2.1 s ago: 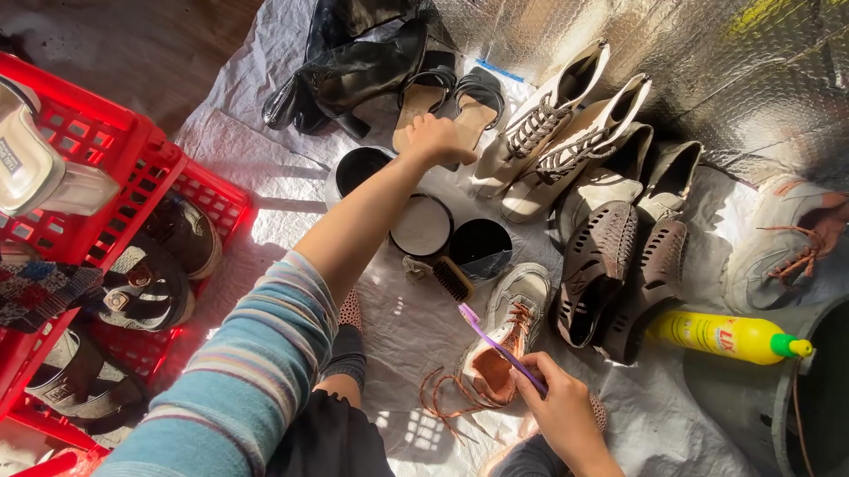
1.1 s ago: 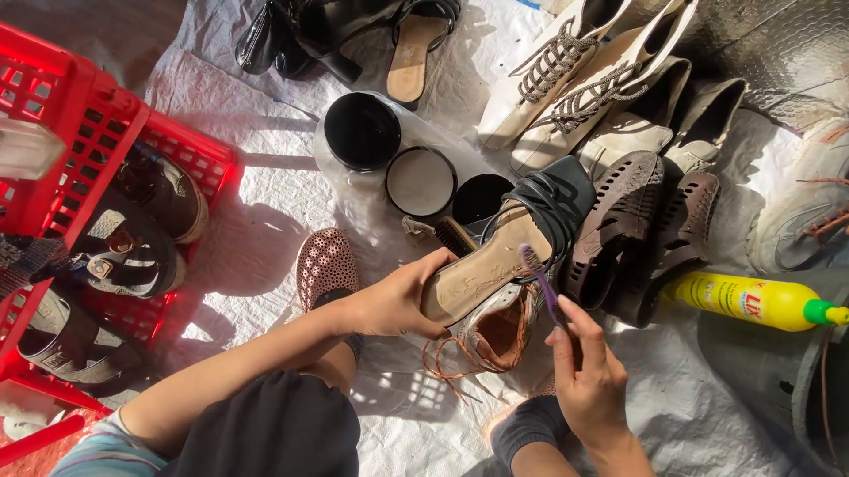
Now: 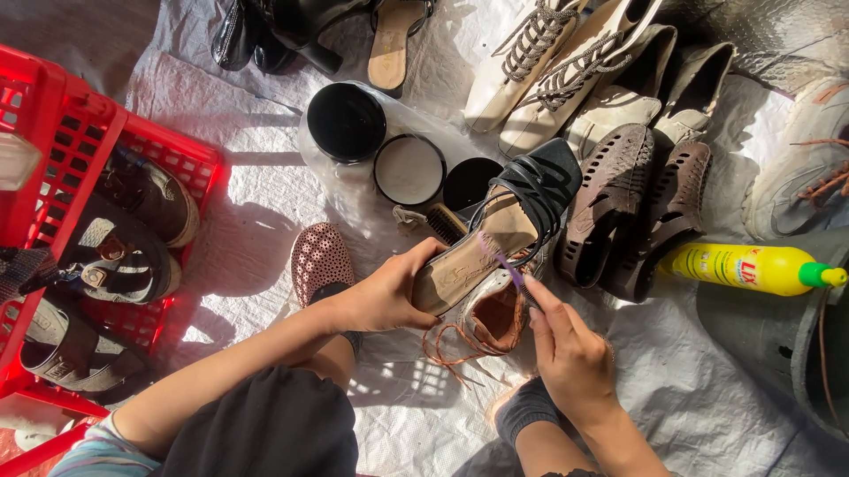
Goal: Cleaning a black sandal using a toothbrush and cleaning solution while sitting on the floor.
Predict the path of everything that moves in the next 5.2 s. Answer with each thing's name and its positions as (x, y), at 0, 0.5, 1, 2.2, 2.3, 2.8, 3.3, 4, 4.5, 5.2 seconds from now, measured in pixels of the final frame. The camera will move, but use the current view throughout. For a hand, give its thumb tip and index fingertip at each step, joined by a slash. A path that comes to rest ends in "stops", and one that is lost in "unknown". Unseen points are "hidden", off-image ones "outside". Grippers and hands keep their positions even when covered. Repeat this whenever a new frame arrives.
black strappy heeled sandal: (497, 232) (490, 225) (495, 264) (473, 220) (453, 154) (589, 406) (619, 396) (608, 390) stops
purple toothbrush: (511, 269) (530, 272) (701, 283) (588, 255) (580, 260) (494, 284) (472, 253) (427, 204) (423, 199) (423, 192)
left hand: (430, 323)/(454, 261) (447, 312)/(457, 260) (418, 247)/(477, 269) (411, 239)/(467, 234) (421, 236)/(444, 178) (485, 458)/(504, 401) (472, 452)/(531, 402) (469, 458)/(512, 396) stops
right hand: (537, 313)/(533, 278) (546, 317)/(549, 292) (646, 311)/(628, 301) (586, 308)/(601, 295) (581, 307)/(595, 298) (521, 324)/(522, 304) (502, 291)/(493, 262) (461, 234)/(450, 213) (458, 234)/(443, 206) (455, 223)/(444, 201)

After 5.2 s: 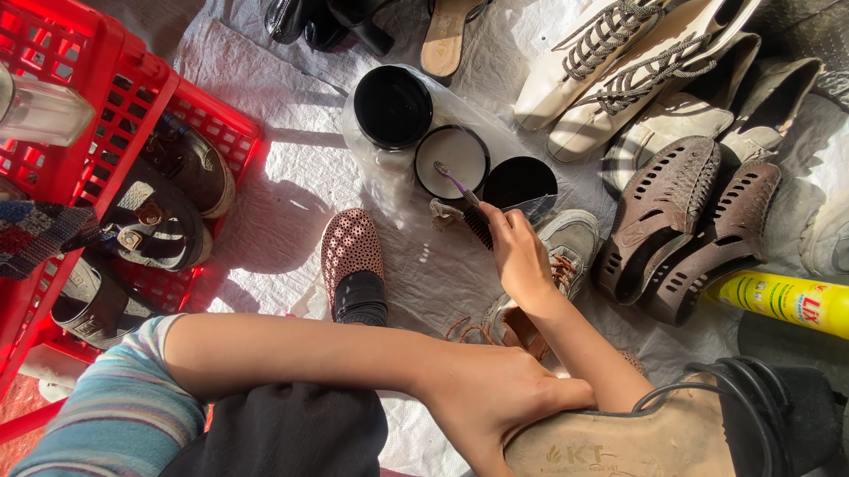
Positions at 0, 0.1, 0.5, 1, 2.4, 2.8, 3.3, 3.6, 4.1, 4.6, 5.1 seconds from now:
black strappy heeled sandal: (677, 431) (672, 431) (673, 430) (668, 431) (661, 438) (626, 241) outside hidden hidden hidden hidden
purple toothbrush: (464, 192) (464, 193) (457, 199) (459, 208) (573, 194) (753, 329) outside hidden hidden hidden outside
left hand: outside/(558, 420) outside/(557, 420) outside/(556, 419) outside/(575, 421) outside/(545, 417) (517, 322)/(568, 257) outside unknown
right hand: (494, 227)/(485, 204) (491, 228)/(482, 205) (486, 231)/(478, 210) (495, 246)/(479, 220) (582, 248)/(585, 216) (718, 373)/(715, 333) outside unknown

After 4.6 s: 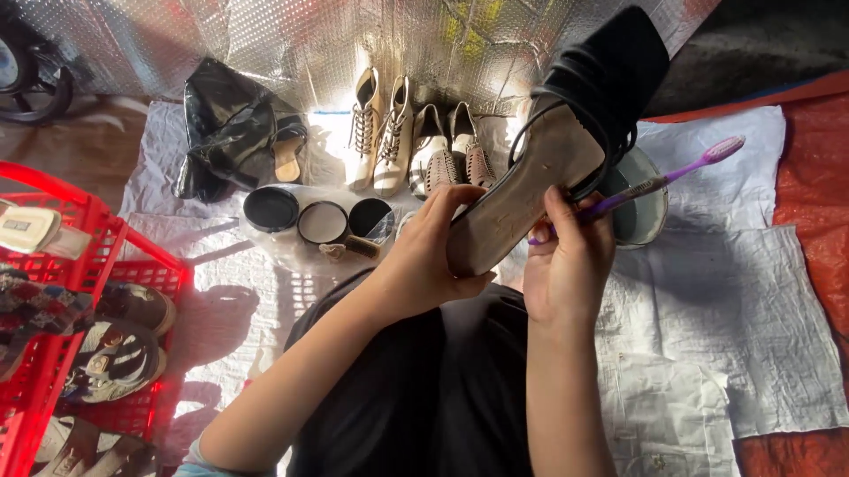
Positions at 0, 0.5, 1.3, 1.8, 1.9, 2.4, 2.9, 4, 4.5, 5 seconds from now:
black strappy heeled sandal: (557, 148) (489, 206) (458, 175) (472, 171) (474, 171) (464, 180) (463, 178) (455, 174) (419, 184) (415, 182)
purple toothbrush: (637, 191) (591, 244) (503, 324) (509, 325) (510, 315) (499, 332) (525, 320) (474, 324) (485, 302) (495, 293)
left hand: (483, 281)/(482, 196) (435, 248)/(459, 247) (443, 279)/(453, 214) (453, 293)/(455, 220) (454, 292)/(455, 221) (443, 280)/(453, 221) (437, 283)/(453, 224) (427, 261)/(450, 217) (422, 256)/(428, 224) (415, 250)/(425, 229)
right hand: (553, 185)/(579, 203) (572, 278)/(559, 297) (511, 395)/(516, 341) (526, 399)/(519, 345) (526, 390)/(520, 334) (529, 407)/(513, 353) (544, 403)/(538, 348) (509, 416)/(492, 358) (509, 392)/(501, 338) (513, 377)/(509, 328)

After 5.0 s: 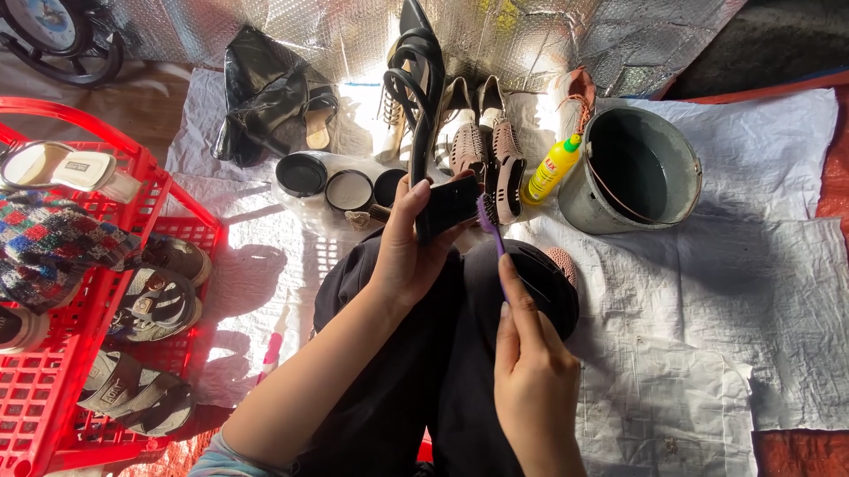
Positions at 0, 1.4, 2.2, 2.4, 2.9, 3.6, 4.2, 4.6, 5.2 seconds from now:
black strappy heeled sandal: (424, 126) (432, 125) (422, 150) (435, 140) (442, 139) (463, 141) (462, 141) (444, 143) (449, 148)
purple toothbrush: (495, 232) (455, 231) (453, 231) (487, 223) (488, 228) (506, 237) (504, 235) (473, 243) (452, 266)
left hand: (422, 189)/(433, 174) (421, 198)/(429, 178) (397, 180)/(458, 176) (420, 190)/(440, 188) (428, 201)/(440, 182) (439, 219)/(454, 187) (436, 204)/(453, 185) (428, 194)/(436, 200) (425, 194)/(450, 197)
right hand: (508, 311)/(505, 262) (481, 315)/(474, 257) (476, 320)/(463, 265) (505, 312)/(500, 256) (502, 311)/(503, 258) (525, 327)/(521, 266) (517, 323)/(517, 266) (492, 328)/(487, 275) (477, 346)/(470, 294)

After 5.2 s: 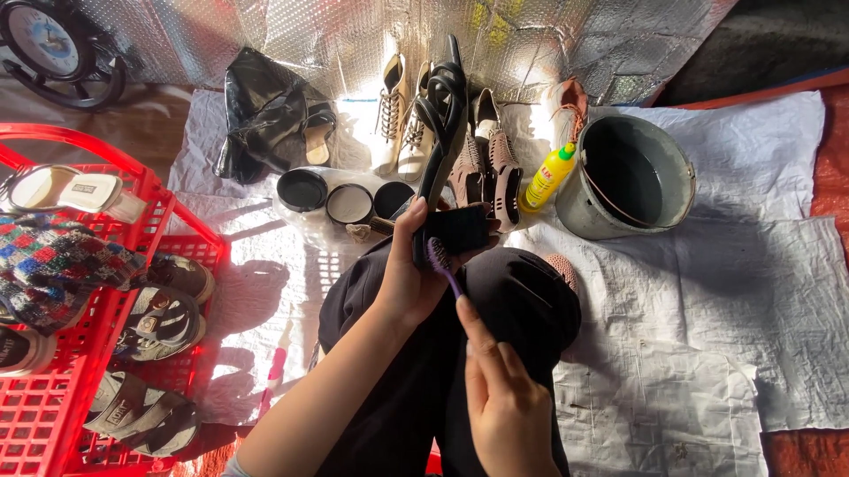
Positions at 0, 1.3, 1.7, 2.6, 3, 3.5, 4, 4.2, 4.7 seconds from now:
black strappy heeled sandal: (442, 159) (541, 210) (554, 231) (498, 185) (498, 196) (490, 192) (498, 192) (504, 194) (503, 198)
purple toothbrush: (448, 274) (639, 201) (636, 217) (568, 232) (509, 251) (519, 248) (527, 250) (511, 230) (542, 238)
left hand: (420, 205)/(444, 207) (458, 220)/(516, 255) (494, 224)/(539, 265) (484, 154)/(532, 174) (480, 168)/(514, 195) (464, 159)/(501, 177) (475, 165)/(512, 182) (479, 166)/(510, 186) (479, 169)/(522, 194)
right hand: (475, 353)/(466, 302) (622, 212)/(596, 222) (617, 218)/(607, 239) (574, 272)/(559, 263) (544, 292)/(530, 253) (548, 291)/(535, 253) (557, 293)/(543, 256) (540, 269)/(526, 229) (565, 280)/(561, 244)

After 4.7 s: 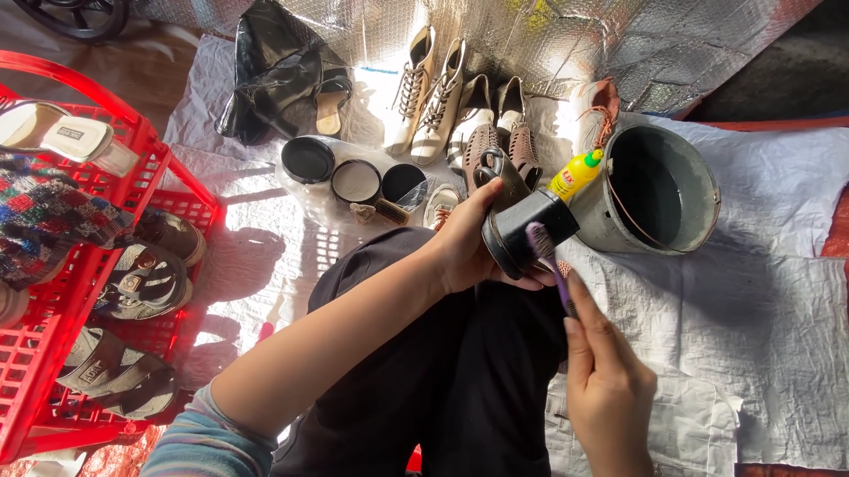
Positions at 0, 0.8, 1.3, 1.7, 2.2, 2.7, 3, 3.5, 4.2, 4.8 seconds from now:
black strappy heeled sandal: (517, 215) (521, 219) (508, 201) (512, 207) (510, 205) (517, 218) (515, 216) (522, 212) (521, 187) (514, 159)
purple toothbrush: (556, 272) (545, 272) (575, 306) (546, 300) (533, 301) (572, 272) (584, 270) (582, 271) (651, 291) (619, 295)
left hand: (497, 179)/(539, 212) (501, 180)/(543, 223) (487, 170)/(530, 199) (492, 175)/(536, 203) (489, 170)/(537, 194) (504, 180)/(546, 220) (502, 177)/(541, 222) (505, 175)/(547, 213) (505, 171)/(540, 204) (508, 172)/(542, 172)
right hand: (573, 322)/(576, 283) (564, 322)/(568, 274) (590, 357)/(594, 317) (563, 346)/(569, 309) (557, 343)/(558, 307) (592, 313)/(599, 281) (594, 316)/(607, 282) (597, 317)/(613, 282) (584, 312)/(601, 309) (591, 311)/(570, 288)

